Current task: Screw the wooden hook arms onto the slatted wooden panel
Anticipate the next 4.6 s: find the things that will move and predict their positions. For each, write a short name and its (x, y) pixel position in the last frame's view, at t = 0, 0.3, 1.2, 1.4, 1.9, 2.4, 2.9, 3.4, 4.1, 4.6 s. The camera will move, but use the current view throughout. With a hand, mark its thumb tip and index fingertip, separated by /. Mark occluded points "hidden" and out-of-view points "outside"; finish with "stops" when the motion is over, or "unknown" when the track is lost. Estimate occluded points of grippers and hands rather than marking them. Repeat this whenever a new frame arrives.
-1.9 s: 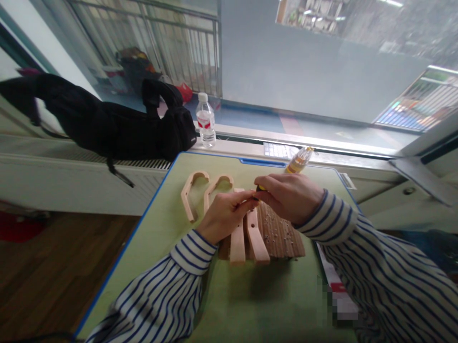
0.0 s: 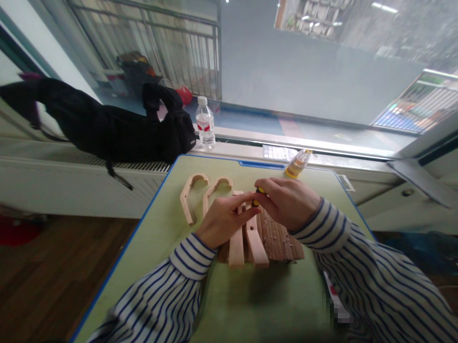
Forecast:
right hand: (255, 197)/(257, 192) (256, 200)/(250, 185) (258, 197)/(257, 192) (256, 197)/(256, 191) (261, 196)/(251, 187) (257, 197)/(255, 190) (255, 196)/(254, 189) (256, 197)/(251, 192) (254, 199)/(255, 192) (265, 199)/(253, 192)

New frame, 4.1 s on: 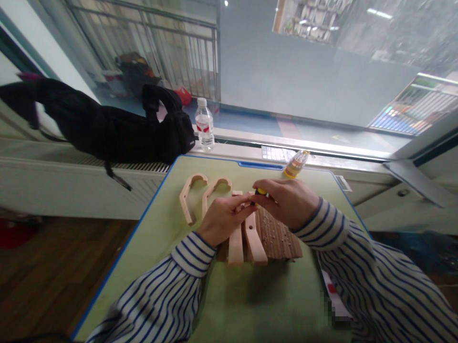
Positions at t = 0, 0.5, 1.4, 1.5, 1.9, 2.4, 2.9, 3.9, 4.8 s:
right hand: (252, 198)/(253, 191) (263, 197)/(252, 191) (259, 196)/(259, 191) stops

